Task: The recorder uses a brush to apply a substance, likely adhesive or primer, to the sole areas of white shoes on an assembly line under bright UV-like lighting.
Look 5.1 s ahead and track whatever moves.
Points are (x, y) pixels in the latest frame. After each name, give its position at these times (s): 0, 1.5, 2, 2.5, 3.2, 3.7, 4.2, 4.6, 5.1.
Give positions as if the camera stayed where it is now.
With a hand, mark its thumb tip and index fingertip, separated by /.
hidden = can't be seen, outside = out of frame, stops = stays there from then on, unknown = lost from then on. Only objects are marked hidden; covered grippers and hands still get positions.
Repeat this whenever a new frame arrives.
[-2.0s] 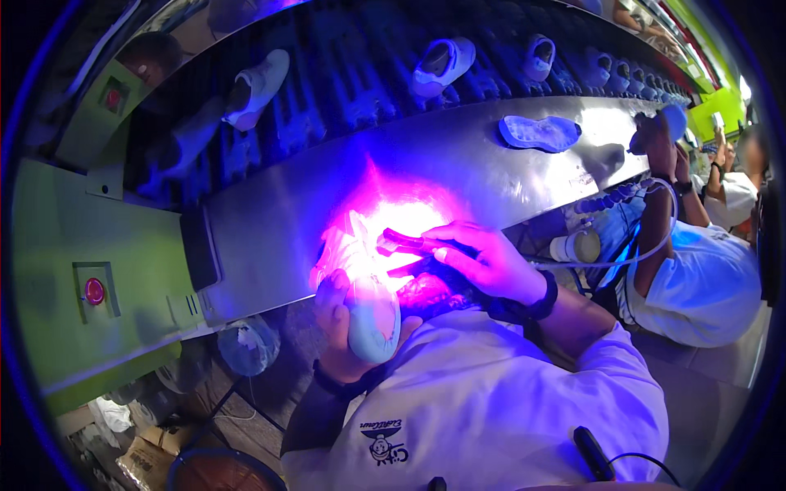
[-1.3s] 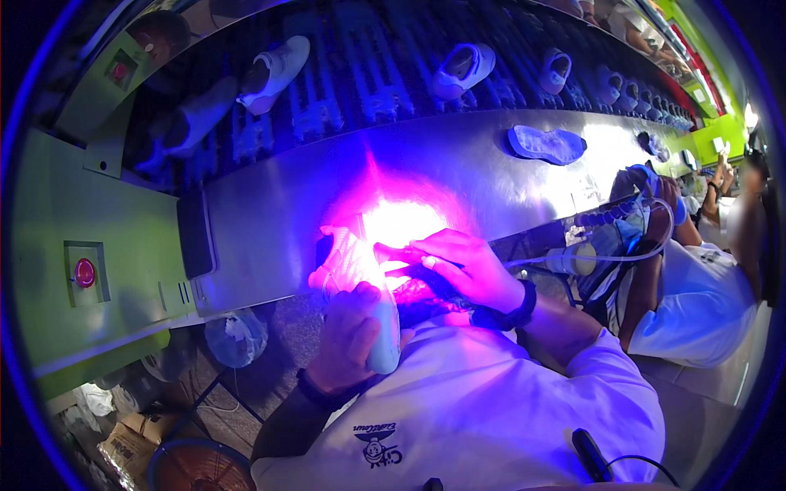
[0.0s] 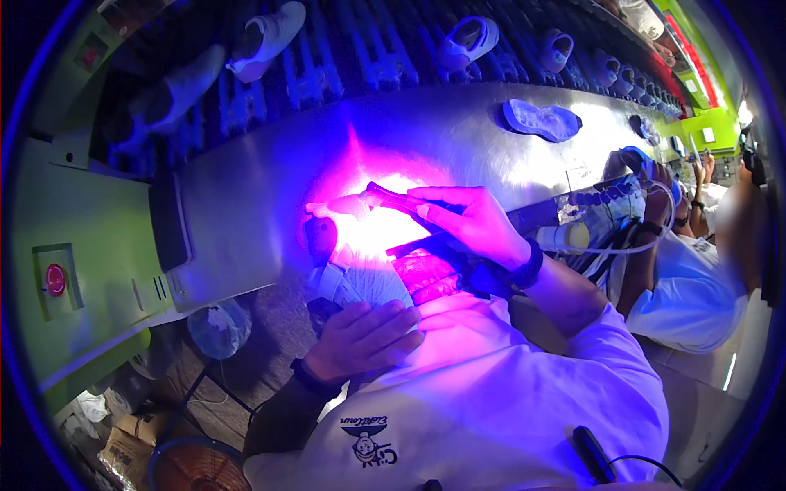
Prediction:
dark-handled brush: (399, 201) (431, 265) (468, 255) (471, 189) (406, 173) (416, 190) (426, 209) (433, 214) (423, 224)
white sneaker: (361, 270) (370, 276) (404, 256) (402, 193) (322, 193) (364, 247) (366, 241) (381, 247) (359, 233)
left hand: (397, 343)/(416, 334) (400, 321)/(382, 300) (454, 284)/(381, 219) (425, 223)/(365, 122) (345, 247)/(293, 163) (385, 318)/(319, 218) (394, 308)/(330, 204) (402, 300)/(345, 201) (372, 266)/(318, 183)
right hand: (423, 214)/(414, 199) (459, 281)/(444, 254) (499, 281)/(487, 249) (504, 217)/(502, 186) (434, 207)/(421, 177) (463, 216)/(448, 180) (460, 241)/(449, 209) (465, 241)/(456, 210) (463, 248)/(448, 218)

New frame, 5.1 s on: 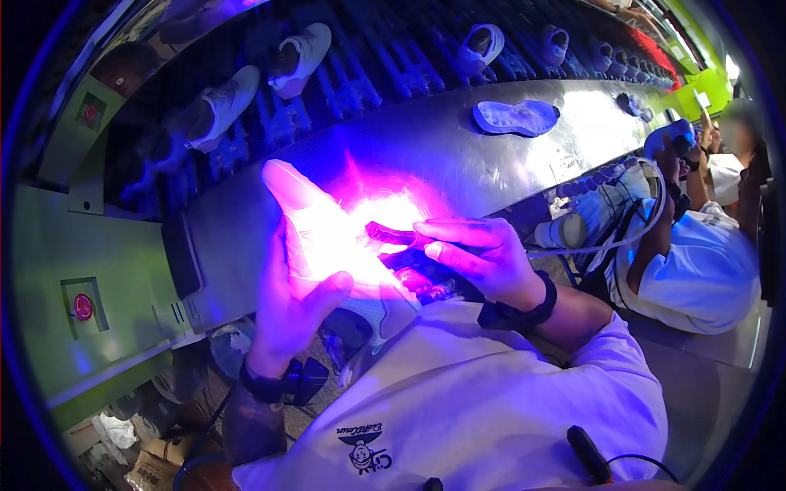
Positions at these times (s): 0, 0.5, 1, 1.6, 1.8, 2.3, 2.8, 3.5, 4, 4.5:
dark-handled brush: (397, 236) (404, 242) (408, 221) (405, 209) (414, 214) (427, 220) (429, 195) (468, 142) (484, 134) (487, 138)
white sneaker: (336, 250) (316, 240) (314, 239) (338, 248) (344, 258) (362, 283) (386, 274) (335, 149) (408, 55) (393, 56)
white sneaker: (300, 60) (300, 60) (300, 60) (300, 60) (300, 60) (300, 60) (300, 60) (300, 60) (300, 60) (433, 39)
left hand: (347, 278)/(299, 210) (309, 248)/(277, 201) (280, 232)/(275, 205) (272, 255)/(321, 227) (293, 279)/(343, 266) (337, 290)/(382, 270) (347, 264)/(351, 231) (365, 145)/(326, 100) (425, 56)/(403, 31) (366, 62)/(349, 44)
right hand: (437, 254)/(419, 228) (442, 257)/(427, 233) (450, 240)/(437, 213) (466, 207)/(452, 182) (471, 209)/(459, 186) (467, 227)/(455, 200) (446, 218)/(431, 193) (478, 164)/(475, 144) (493, 158)/(489, 139) (496, 163)/(493, 145)

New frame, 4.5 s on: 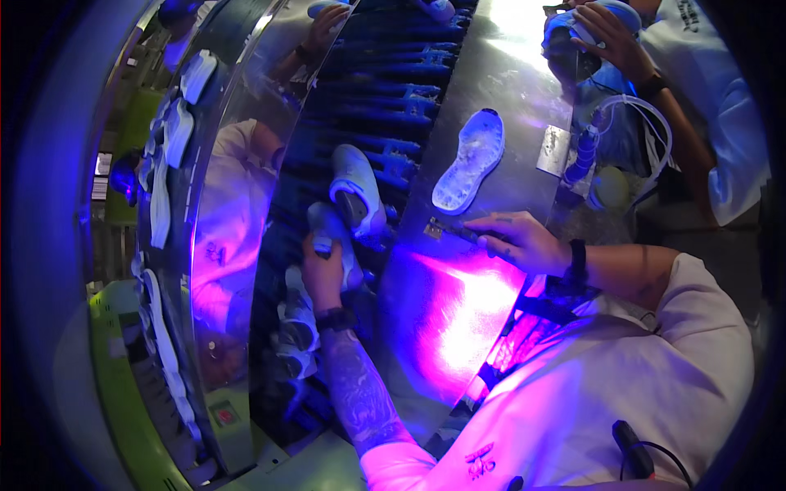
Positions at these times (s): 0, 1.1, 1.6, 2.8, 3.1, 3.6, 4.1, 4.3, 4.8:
dark-handled brush: (457, 231) (456, 383) (432, 364) (476, 374) (481, 393) (476, 403) (432, 388) (419, 383) (421, 369)
white sneaker: (333, 243) (444, 402) (480, 374) (481, 381) (476, 379) (457, 387) (430, 367) (418, 359) (413, 362)
left hand: (331, 239)/(308, 234) (472, 426)/(397, 457) (525, 412)/(522, 413) (525, 415)/(513, 419) (513, 409)/(491, 415) (486, 407)/(408, 440) (440, 408)/(360, 421) (423, 405)/(347, 407) (434, 408)/(368, 397)
right hand: (482, 246)/(467, 228) (476, 383)/(459, 373) (446, 366)/(435, 353) (495, 374)/(479, 364) (505, 393)/(486, 384) (508, 406)/(485, 394) (468, 383)/(441, 385) (453, 379)/(422, 383) (445, 375)/(424, 363)

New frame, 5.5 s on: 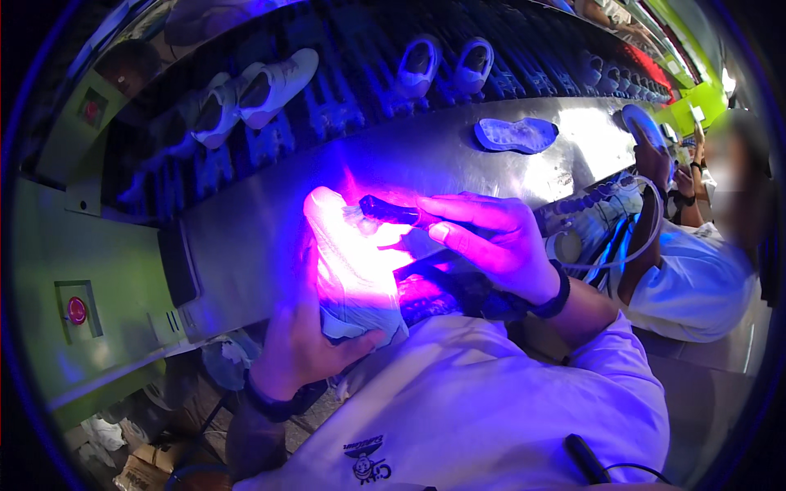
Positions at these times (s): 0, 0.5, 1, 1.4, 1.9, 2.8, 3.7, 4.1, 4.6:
dark-handled brush: (395, 214) (403, 248) (397, 230) (408, 257) (416, 236) (425, 220) (418, 252) (425, 256) (423, 183)
white sneaker: (354, 268) (344, 266) (347, 263) (324, 255) (320, 250) (352, 274) (378, 311) (368, 305) (324, 196)
left hand: (373, 337)/(307, 248) (371, 319)/(309, 235) (371, 313)/(312, 228) (322, 272)/(297, 225) (284, 239)/(299, 226) (333, 289)/(376, 285) (389, 319)/(436, 319) (388, 281)/(419, 274) (327, 163)/(341, 161)
right hand: (437, 238)/(419, 205) (434, 273)/(426, 247) (436, 252)/(426, 224) (442, 271)/(428, 246) (458, 255)/(448, 227) (469, 225)/(462, 201) (452, 260)/(437, 232) (454, 260)/(444, 238) (451, 212)/(440, 181)

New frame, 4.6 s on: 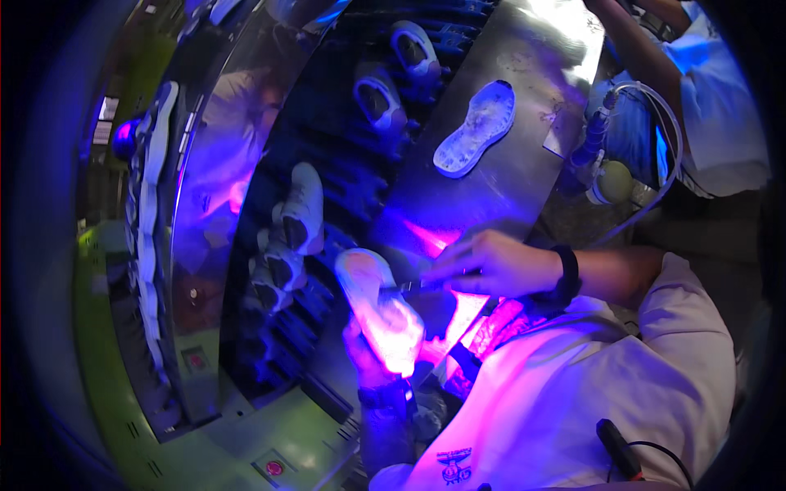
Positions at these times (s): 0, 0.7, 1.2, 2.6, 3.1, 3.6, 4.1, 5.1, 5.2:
dark-handled brush: (415, 286) (448, 195) (446, 196) (409, 321) (436, 335) (421, 331) (455, 350) (401, 348) (394, 344)
white sneaker: (379, 309) (350, 149) stops
white sneaker: (303, 209) (310, 197) (342, 181) (462, 338) (463, 340) (458, 341) (455, 342) (417, 314) (409, 306)
left hand: (355, 305)/(368, 285) (317, 167)/(293, 161) (333, 173)/(309, 169) (494, 398)/(488, 397) (492, 395)/(487, 395) (491, 396)/(480, 400) (477, 385)/(441, 398) (404, 372)/(324, 379) (395, 368)/(316, 357)
right hand: (454, 287)/(428, 271) (473, 211)/(457, 191) (472, 210)/(457, 191) (425, 322)/(415, 306) (454, 340)/(443, 325) (444, 335)/(428, 320) (477, 354)/(461, 339) (437, 351)/(408, 342) (425, 343)/(395, 337)

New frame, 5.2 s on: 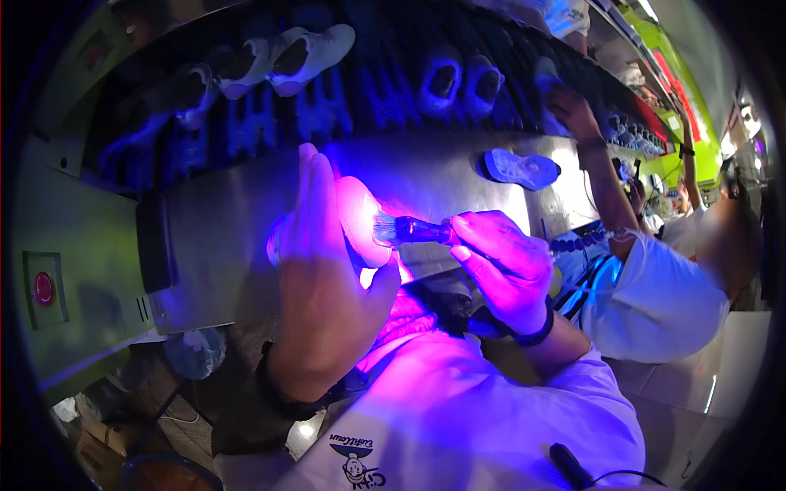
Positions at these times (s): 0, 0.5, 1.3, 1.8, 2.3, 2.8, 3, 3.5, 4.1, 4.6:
dark-handled brush: (420, 231) (395, 219) (419, 254) (424, 272) (422, 281) (435, 273) (437, 262) (452, 254) (452, 263) (465, 205)
white sneaker: (348, 225) (306, 219) (358, 285) (368, 295) (346, 277) (327, 265) (335, 268) (350, 281) (374, 307) (387, 185)
left hand: (370, 260)/(318, 159) (327, 282)/(281, 192) (380, 355)/(322, 262) (390, 343)/(333, 247) (354, 307)/(316, 235) (305, 257)/(296, 228) (295, 254)/(306, 236) (307, 303)/(354, 309) (354, 320)/(393, 324) (371, 174)/(374, 152)
right hand: (455, 254)/(451, 222) (415, 248)/(410, 215) (452, 286)/(440, 254) (450, 296)/(448, 266) (451, 301)/(441, 273) (470, 293)/(464, 265) (476, 283)/(474, 255) (496, 266)/(500, 240) (476, 278)/(476, 252) (470, 223)/(461, 202)

